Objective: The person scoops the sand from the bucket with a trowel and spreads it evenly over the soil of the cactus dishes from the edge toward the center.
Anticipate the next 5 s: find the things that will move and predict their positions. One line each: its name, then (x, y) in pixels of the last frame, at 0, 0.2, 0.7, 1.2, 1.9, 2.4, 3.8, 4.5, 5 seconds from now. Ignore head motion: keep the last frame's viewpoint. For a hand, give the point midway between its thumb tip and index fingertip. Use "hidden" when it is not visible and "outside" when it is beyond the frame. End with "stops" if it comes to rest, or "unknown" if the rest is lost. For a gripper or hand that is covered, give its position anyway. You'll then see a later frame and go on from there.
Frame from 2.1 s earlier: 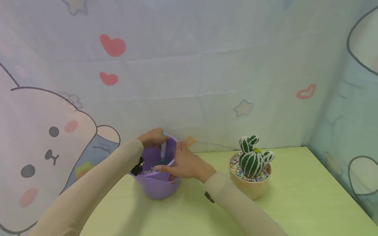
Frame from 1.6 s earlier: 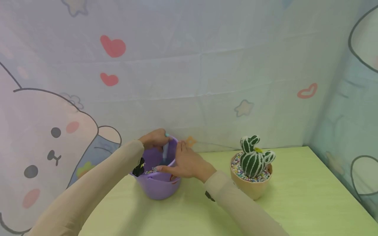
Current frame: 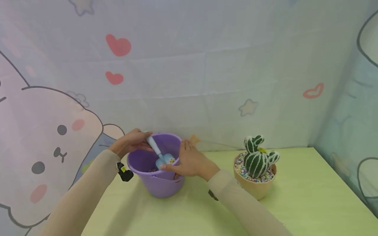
light blue trowel: (160, 155) (159, 155) (150, 154) (145, 149) (144, 147) (147, 147) (188, 143) (212, 149) (220, 151)
left hand: (156, 136) (151, 137) (139, 137) (129, 137) (126, 136) (130, 135) (168, 130) (190, 133) (200, 135)

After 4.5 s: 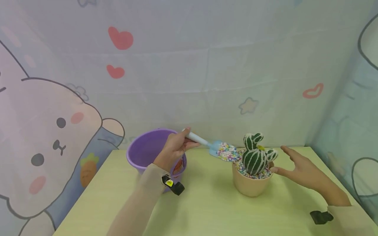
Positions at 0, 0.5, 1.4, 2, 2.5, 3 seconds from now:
light blue trowel: (211, 146) (219, 148) (222, 159) (222, 159) (222, 159) (218, 152)
left hand: (190, 129) (200, 132) (203, 140) (203, 140) (202, 139) (200, 134)
right hand: (269, 153) (259, 163) (259, 161) (257, 163) (260, 174) (255, 170)

